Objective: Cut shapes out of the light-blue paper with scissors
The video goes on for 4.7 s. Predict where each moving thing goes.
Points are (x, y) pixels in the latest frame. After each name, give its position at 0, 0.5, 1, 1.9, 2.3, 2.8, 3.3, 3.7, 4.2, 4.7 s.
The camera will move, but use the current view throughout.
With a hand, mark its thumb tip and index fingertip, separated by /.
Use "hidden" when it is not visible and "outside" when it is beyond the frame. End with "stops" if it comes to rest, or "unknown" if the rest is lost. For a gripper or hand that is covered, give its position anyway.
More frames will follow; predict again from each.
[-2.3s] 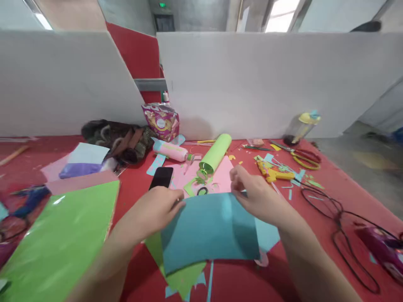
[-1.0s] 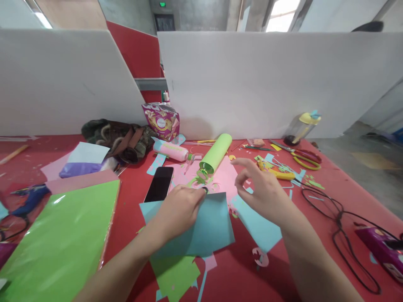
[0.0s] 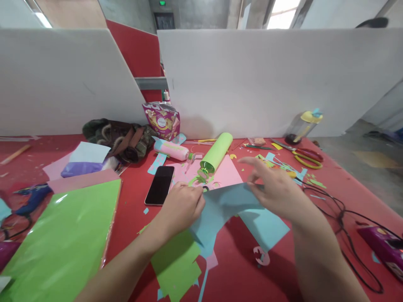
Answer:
large light-blue paper sheet: (220, 206) (238, 191) (244, 213) (205, 240) (204, 243) (190, 227) (198, 226) (207, 237) (192, 239) (211, 212)
left hand: (200, 194)/(198, 202) (187, 182)/(186, 189) (212, 197)/(216, 180) (208, 202)/(209, 211) (209, 210)/(208, 218) (192, 190)/(192, 197) (194, 193)/(192, 202) (201, 211)/(208, 215) (196, 204)/(201, 212) (193, 184)/(192, 197)
right hand: (256, 182)/(239, 165) (275, 175)/(260, 158) (270, 188)/(258, 180) (222, 199)/(206, 189) (220, 209)/(207, 198) (239, 196)/(224, 183) (233, 195)/(219, 187) (224, 207)/(211, 204) (240, 198)/(229, 192) (237, 193)/(232, 178)

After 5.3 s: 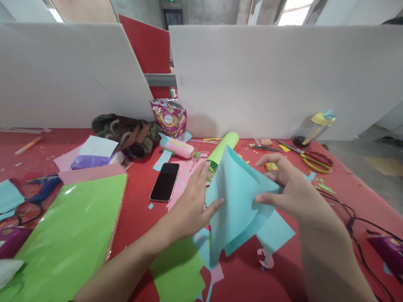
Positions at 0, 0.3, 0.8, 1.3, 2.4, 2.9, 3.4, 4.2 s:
large light-blue paper sheet: (238, 201) (240, 200) (236, 202) (238, 220) (236, 225) stops
left hand: (222, 200)/(211, 164) (233, 227)/(224, 175) (190, 180)/(193, 160) (166, 173)/(168, 173) (158, 166)/(156, 161) unknown
right hand: (251, 195)/(259, 169) (246, 190)/(259, 166) (271, 169)/(277, 157) (264, 179)/(259, 173) (262, 181)/(256, 173) stops

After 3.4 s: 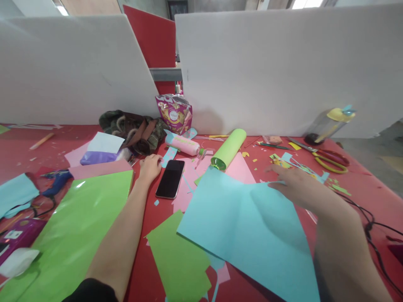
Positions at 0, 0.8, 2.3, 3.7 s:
large light-blue paper sheet: (242, 226) (242, 226) (246, 229) (230, 220)
right hand: (272, 181)/(264, 173) (271, 182)/(264, 174) (279, 180)/(269, 172) (276, 226)/(263, 195)

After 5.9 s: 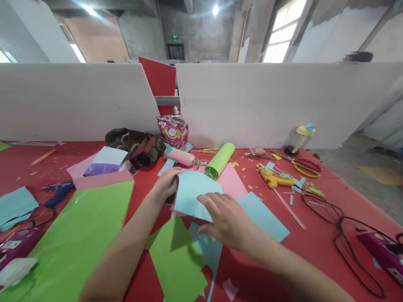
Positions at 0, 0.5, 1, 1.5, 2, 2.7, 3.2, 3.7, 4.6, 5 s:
large light-blue paper sheet: (194, 195) (196, 189) (213, 194) (221, 227) (226, 244) (228, 240) (231, 244) (232, 249) (231, 244) (233, 249)
small black-handled scissors: hidden hidden hidden hidden (208, 195) (208, 195) (207, 196) (201, 195) (194, 184) (192, 190)
right hand: (200, 226)/(194, 204) (220, 202)/(206, 195) (231, 188)/(230, 181) (256, 179)/(254, 162) (256, 208)/(252, 190) (257, 198)/(254, 189) (259, 199)/(256, 188) (259, 201)/(256, 191) (256, 199)/(252, 191) (255, 198)/(250, 192)

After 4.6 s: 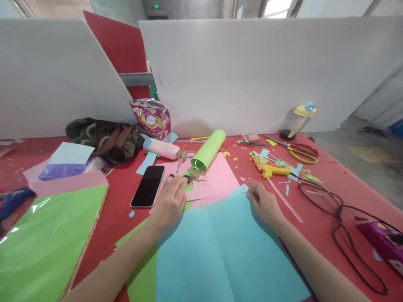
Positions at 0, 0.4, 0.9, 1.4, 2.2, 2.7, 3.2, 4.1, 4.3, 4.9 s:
large light-blue paper sheet: (219, 250) (222, 253) (220, 251) (221, 253) (218, 245) (221, 245) (183, 243) (185, 242) stops
small black-handled scissors: (178, 180) (174, 188) stops
left hand: (185, 194)/(189, 187) (212, 234)/(208, 208) (209, 227)/(203, 200) (209, 226)/(203, 200) (207, 224)/(202, 200) (199, 216)/(199, 198) (176, 195)/(186, 191) (206, 242)/(210, 218) (209, 246)/(210, 217) (210, 252)/(210, 216)
right hand: (249, 193)/(245, 185) (248, 192)/(243, 185) (243, 186)/(241, 180) (242, 189)/(238, 185) (248, 184)/(246, 175) (242, 204)/(226, 189) (204, 287)/(189, 259) (212, 232)/(203, 223) (212, 228)/(204, 222) (212, 219)/(204, 207)

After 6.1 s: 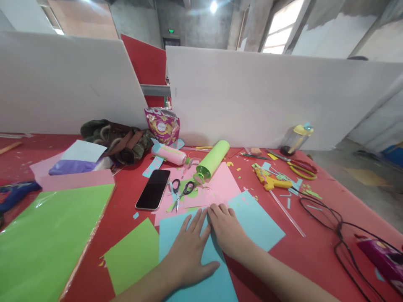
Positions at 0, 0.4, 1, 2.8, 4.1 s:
large light-blue paper sheet: (194, 262) (196, 271) (193, 283) (205, 259) (217, 264)
right hand: (215, 225)/(209, 213) (215, 226)/(209, 218) (221, 246)/(214, 235) (247, 242)/(254, 255) (244, 202)/(242, 197)

